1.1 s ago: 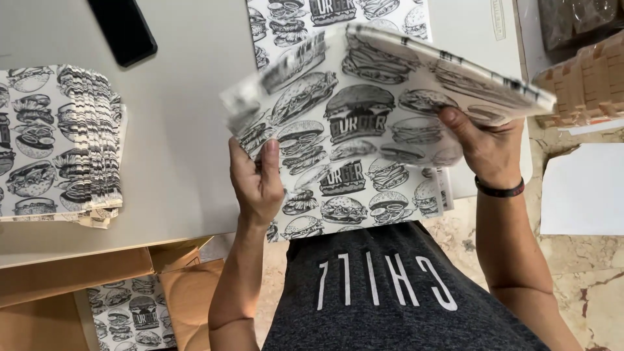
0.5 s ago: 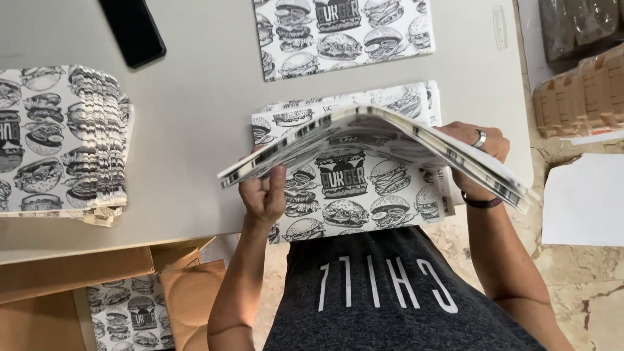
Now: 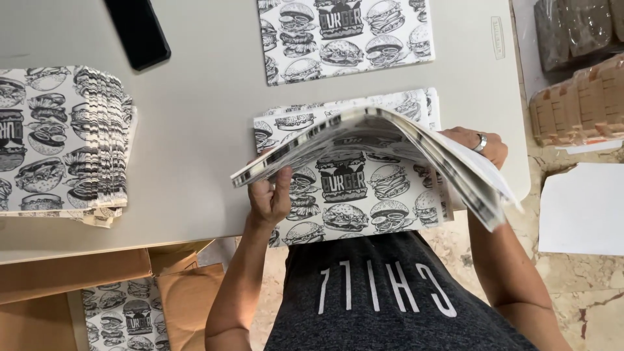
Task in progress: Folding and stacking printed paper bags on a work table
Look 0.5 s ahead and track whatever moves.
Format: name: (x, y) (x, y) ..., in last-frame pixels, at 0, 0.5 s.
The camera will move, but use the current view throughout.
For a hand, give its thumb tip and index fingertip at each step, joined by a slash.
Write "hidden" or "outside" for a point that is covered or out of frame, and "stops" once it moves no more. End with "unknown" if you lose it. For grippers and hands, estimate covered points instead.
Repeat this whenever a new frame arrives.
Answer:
bunch of burger-print paper bags: (363, 129) (355, 149)
right hand: (441, 154)/(449, 155) (407, 125)/(412, 133)

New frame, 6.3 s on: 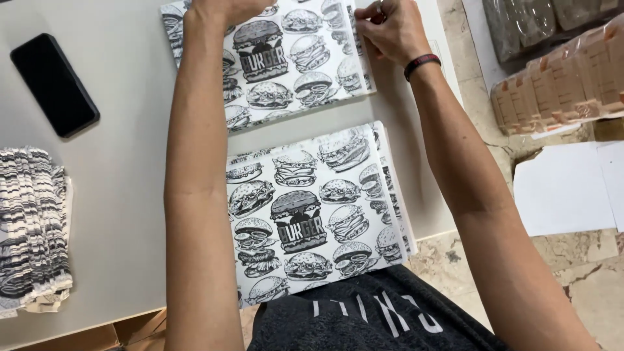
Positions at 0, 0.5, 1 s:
bunch of burger-print paper bags: (265, 51) (263, 49) (274, 71)
right hand: (358, 23)/(356, 21) (358, 22)/(356, 19) (408, 15)/(410, 33)

